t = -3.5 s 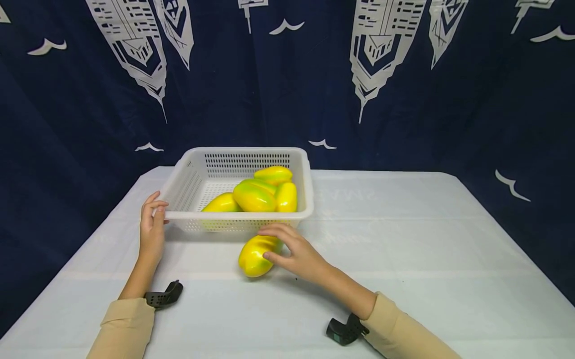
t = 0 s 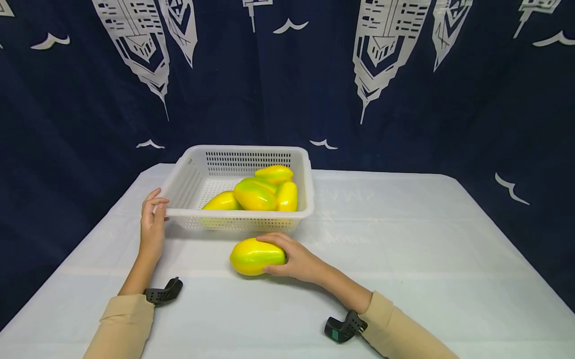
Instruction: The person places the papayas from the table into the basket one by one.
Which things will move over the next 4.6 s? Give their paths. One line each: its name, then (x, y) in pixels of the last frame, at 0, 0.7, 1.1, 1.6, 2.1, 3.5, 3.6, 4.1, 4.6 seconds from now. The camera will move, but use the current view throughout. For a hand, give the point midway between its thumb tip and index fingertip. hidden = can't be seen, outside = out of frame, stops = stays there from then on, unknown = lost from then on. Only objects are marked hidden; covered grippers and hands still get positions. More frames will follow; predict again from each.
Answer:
yellow-green papaya: (258, 257) (252, 264) (252, 264) (253, 264) (254, 263) (279, 209) (283, 203) (296, 189) (294, 190)
right hand: (266, 254) (261, 259) (260, 260) (261, 258) (263, 257) (295, 204) (300, 199) (313, 191) (308, 193)

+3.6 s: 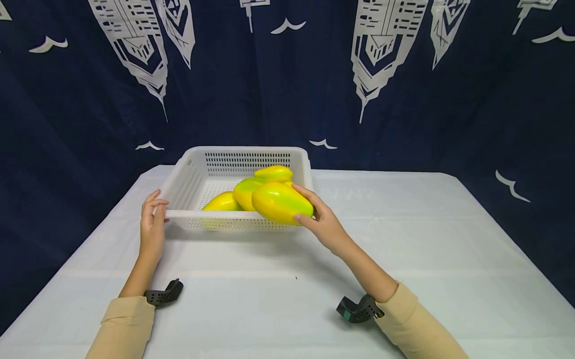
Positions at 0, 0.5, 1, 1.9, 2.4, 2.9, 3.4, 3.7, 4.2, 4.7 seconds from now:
yellow-green papaya: (282, 203) (295, 189) (293, 191) (286, 189) (281, 186) (267, 199) stops
right hand: (299, 199) (312, 191) (307, 193) (296, 193) (294, 198) (294, 198) (300, 198) (306, 191) (332, 179) (373, 178)

